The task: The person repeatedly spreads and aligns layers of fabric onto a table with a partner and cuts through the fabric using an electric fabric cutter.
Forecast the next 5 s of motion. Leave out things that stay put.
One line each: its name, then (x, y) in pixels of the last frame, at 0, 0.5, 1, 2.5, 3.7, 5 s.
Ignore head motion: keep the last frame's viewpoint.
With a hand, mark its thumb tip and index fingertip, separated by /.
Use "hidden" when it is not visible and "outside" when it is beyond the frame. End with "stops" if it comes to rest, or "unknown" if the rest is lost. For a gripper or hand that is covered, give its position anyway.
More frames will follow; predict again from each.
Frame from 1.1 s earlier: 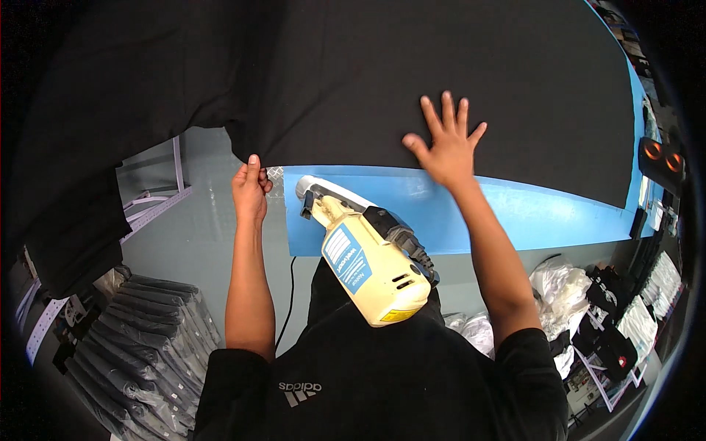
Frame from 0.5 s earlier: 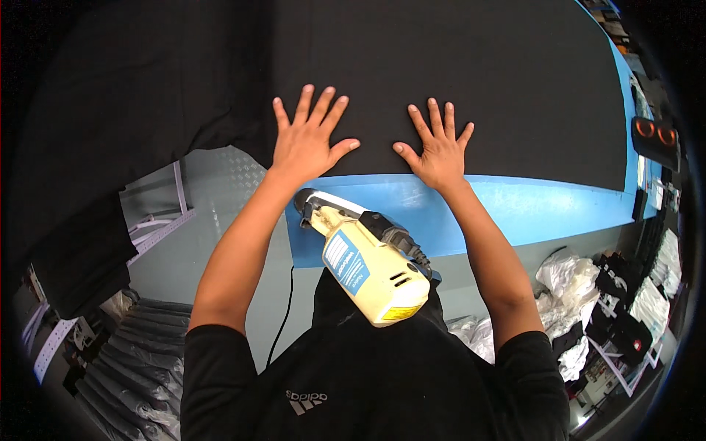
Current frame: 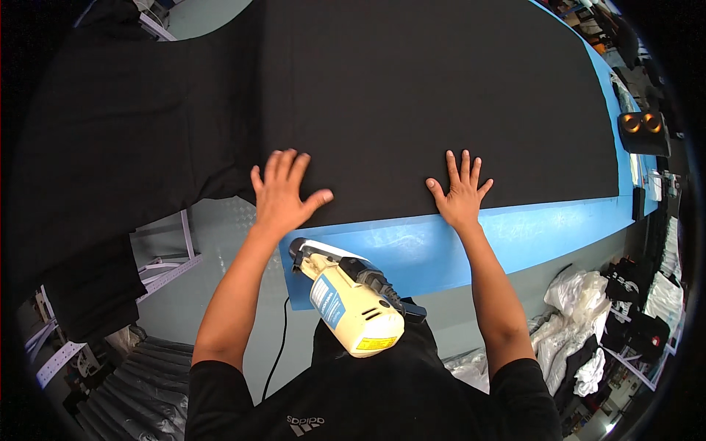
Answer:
cream electric fabric cutter: (351, 303) (350, 296) (367, 306) (311, 303) outside (444, 327)
black fabric sheet: (353, 116) (353, 116) (353, 116) (281, 142) (267, 95) (410, 144)
left hand: (325, 192)/(302, 153) (283, 253)/(274, 244) (341, 361)/(363, 340) (256, 238)/(256, 236) (264, 278)/(260, 269) (276, 202)/(267, 194)
right hand: (430, 179)/(451, 151) (400, 286)/(394, 277) (382, 337)/(381, 324) (320, 323)/(324, 325) outside (438, 356)/(443, 338)

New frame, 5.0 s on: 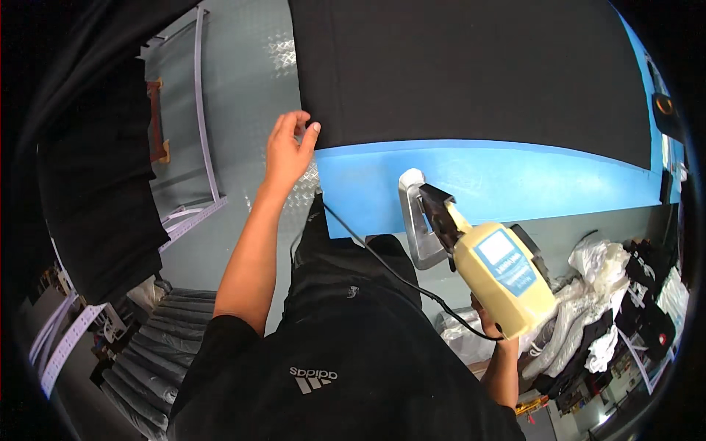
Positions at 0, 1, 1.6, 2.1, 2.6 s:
cream electric fabric cutter: (491, 267) (454, 222) (462, 217) stops
black fabric sheet: (463, 72) (458, 74) (453, 66) (440, 80) (440, 80)
left hand: (318, 124)/(308, 117) (323, 149)/(327, 139) (324, 162)/(330, 149) (372, 75)/(354, 51) unknown
right hand: (479, 300)/(483, 281) (489, 251)/(488, 210) (441, 116)/(455, 79) (454, 113)/(464, 82) (436, 104)/(446, 73)

